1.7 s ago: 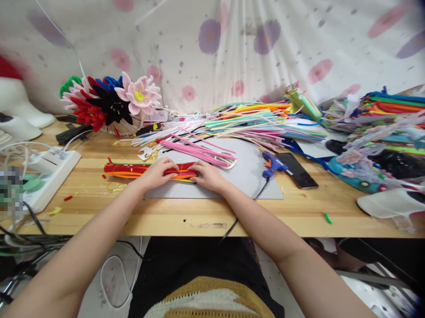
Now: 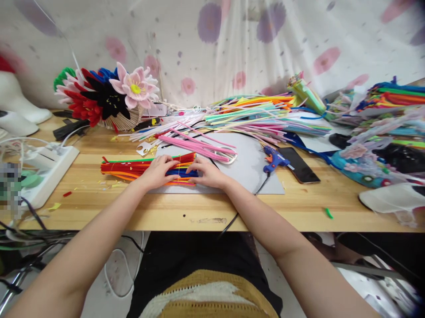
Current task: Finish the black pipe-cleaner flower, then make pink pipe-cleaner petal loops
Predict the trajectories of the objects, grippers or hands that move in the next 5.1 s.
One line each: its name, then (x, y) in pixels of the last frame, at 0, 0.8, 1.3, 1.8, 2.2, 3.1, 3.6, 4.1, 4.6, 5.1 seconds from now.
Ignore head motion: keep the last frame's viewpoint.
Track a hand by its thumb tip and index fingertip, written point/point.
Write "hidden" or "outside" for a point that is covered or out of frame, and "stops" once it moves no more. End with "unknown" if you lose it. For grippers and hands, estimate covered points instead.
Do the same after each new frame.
left hand: (179, 176)/(180, 163) (182, 177)/(180, 164) (184, 177)/(180, 163) (185, 178)/(180, 163) (183, 167)/(175, 167) (177, 172)/(176, 153) (177, 172)/(178, 161) (174, 170)/(181, 172) (176, 171)/(185, 170) (176, 172)/(186, 169)
right hand: (190, 179)/(187, 174) (190, 184)/(188, 173) (200, 180)/(189, 176) (201, 171)/(193, 166) (193, 172)/(189, 173) (192, 174)/(188, 175) (204, 163)/(196, 155) (201, 166)/(196, 159) (201, 164)/(196, 163) (199, 165)/(195, 166)

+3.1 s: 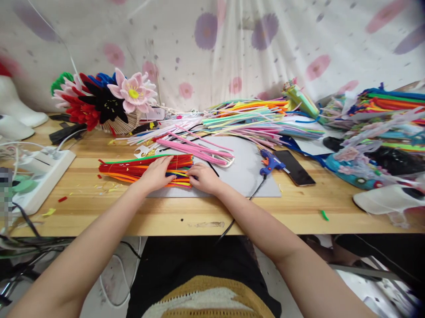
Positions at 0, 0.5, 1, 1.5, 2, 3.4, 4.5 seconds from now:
red, green and blue pipe-cleaner bundle: (146, 170) (147, 172) (147, 172) (147, 172) (147, 173) (145, 149) (213, 126)
left hand: (175, 176)/(174, 156) (175, 175)/(176, 164) (172, 174)/(179, 176) (174, 175)/(184, 173) (174, 175)/(184, 173) (170, 150)/(175, 151) (209, 130)/(214, 120)
right hand: (190, 177)/(186, 178) (202, 167)/(194, 159) (199, 169)/(194, 163) (199, 167)/(194, 167) (197, 169)/(194, 169) (243, 143)/(240, 141) (239, 133)/(238, 112)

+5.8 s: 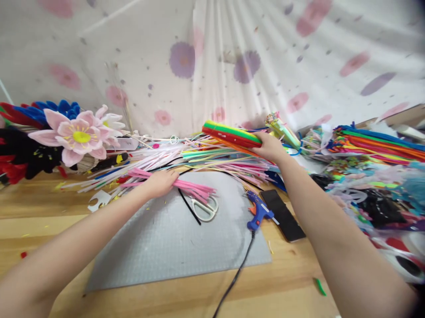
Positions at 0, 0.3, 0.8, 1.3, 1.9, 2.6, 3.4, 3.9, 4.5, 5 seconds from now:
red, green and blue pipe-cleaner bundle: (242, 140) (231, 160) (228, 164) (229, 151) (229, 164) (227, 157) (229, 170) (231, 171) (232, 165) (239, 146)
bunch of pink pipe cleaners: (171, 182) (150, 169) (139, 195) (137, 186) (133, 194) stops
pink, orange, yellow and blue pipe-cleaner bundle: (236, 138) (236, 138) (236, 138) (236, 138) (236, 138) (236, 138) (238, 151) (240, 150) (261, 125) (267, 122)
left hand: (172, 182)/(175, 180) (158, 172)/(159, 171) (149, 196)/(152, 193) (143, 188)/(148, 185) (193, 181)/(194, 173) (226, 167)/(231, 164) (221, 175)/(224, 154) (223, 174)/(231, 161) (223, 161)/(228, 152) (238, 150)/(242, 138)
right hand: (250, 148)/(249, 137) (235, 166)/(232, 154) (233, 171)/(228, 158) (233, 155)/(230, 145) (236, 170)/(234, 158) (253, 154)/(251, 153) (238, 169)/(231, 163) (237, 159)/(237, 145) (259, 133)/(265, 120) (264, 129)/(274, 120)

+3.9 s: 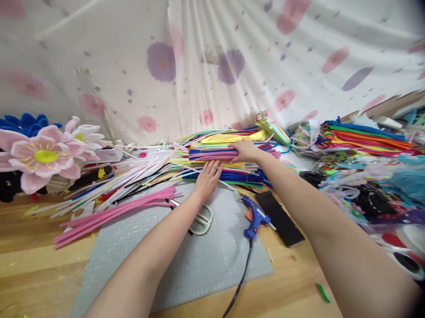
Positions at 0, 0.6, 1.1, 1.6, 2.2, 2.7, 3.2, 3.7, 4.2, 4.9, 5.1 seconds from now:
red, green and blue pipe-cleaner bundle: (224, 176) (224, 170) (230, 149) (234, 141) stops
pink, orange, yellow and blue pipe-cleaner bundle: (231, 153) (253, 126) (261, 121) (261, 124) (262, 135) (239, 159) (163, 238) (115, 264) (92, 271) (50, 276) (49, 279)
left hand: (216, 180)/(223, 166) (215, 166)/(219, 156) (229, 153)/(233, 140) (215, 175)/(221, 176) (230, 171)/(232, 166) (227, 179)/(226, 173) (150, 196)/(172, 192) (121, 221)/(126, 221) (104, 223)/(107, 223) (126, 231)/(120, 230) (133, 235)/(127, 230)
right hand: (229, 163)/(228, 148) (249, 136)/(254, 122) (254, 131)/(262, 121) (250, 133)/(258, 123) (250, 147)/(257, 137) (229, 160)/(233, 148) (156, 220)/(156, 209) (164, 220)/(167, 219) (145, 273)/(142, 244) (159, 227)/(160, 219) (151, 235)/(151, 225)

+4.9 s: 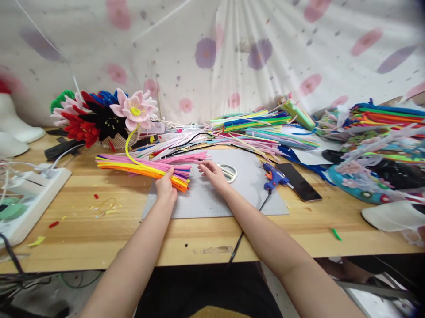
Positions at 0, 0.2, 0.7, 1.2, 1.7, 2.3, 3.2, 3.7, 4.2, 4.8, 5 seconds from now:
pink, orange, yellow and blue pipe-cleaner bundle: (145, 168) (147, 165) (156, 163) (159, 162) (165, 166) (168, 169) (134, 168) (105, 181) (110, 178) (130, 170) (126, 172)
a few pink pipe cleaners: hidden hidden hidden hidden hidden (172, 165) (172, 174) (174, 161) (176, 148) (170, 153) hidden
left hand: (175, 167)/(170, 167) (181, 169)/(175, 167) (185, 172)/(180, 170) (187, 173)/(181, 172) (186, 180)/(185, 175) (187, 183)/(186, 176) (160, 172)/(156, 173) (137, 172)/(134, 174) (143, 172)/(144, 175) (160, 171)/(158, 172) (157, 174)/(156, 174)
right hand: (199, 165)/(197, 165) (192, 171)/(191, 168) (197, 165)/(198, 166) (191, 176)/(192, 174) (195, 176)/(192, 174) (193, 185)/(191, 181) (201, 186)/(207, 192) unknown

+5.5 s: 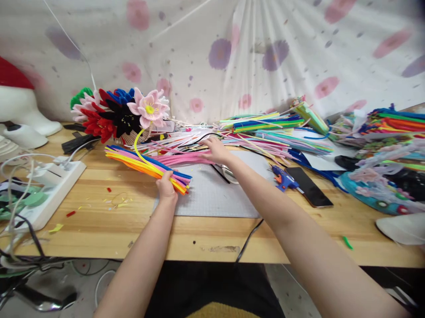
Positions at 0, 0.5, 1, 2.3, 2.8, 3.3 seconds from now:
pink, orange, yellow and blue pipe-cleaner bundle: (149, 166) (154, 162) (159, 158) hidden hidden (137, 165)
single pink pipe cleaner: hidden hidden (175, 161) (196, 153) (193, 151) hidden
left hand: (173, 171)/(174, 172) (184, 172)/(182, 171) (190, 175)/(186, 171) unknown
right hand: (199, 156)/(198, 147) (193, 182)/(189, 179) (203, 170)/(202, 176) (232, 148)/(227, 151) (228, 146)/(224, 148) (213, 156)/(208, 143)

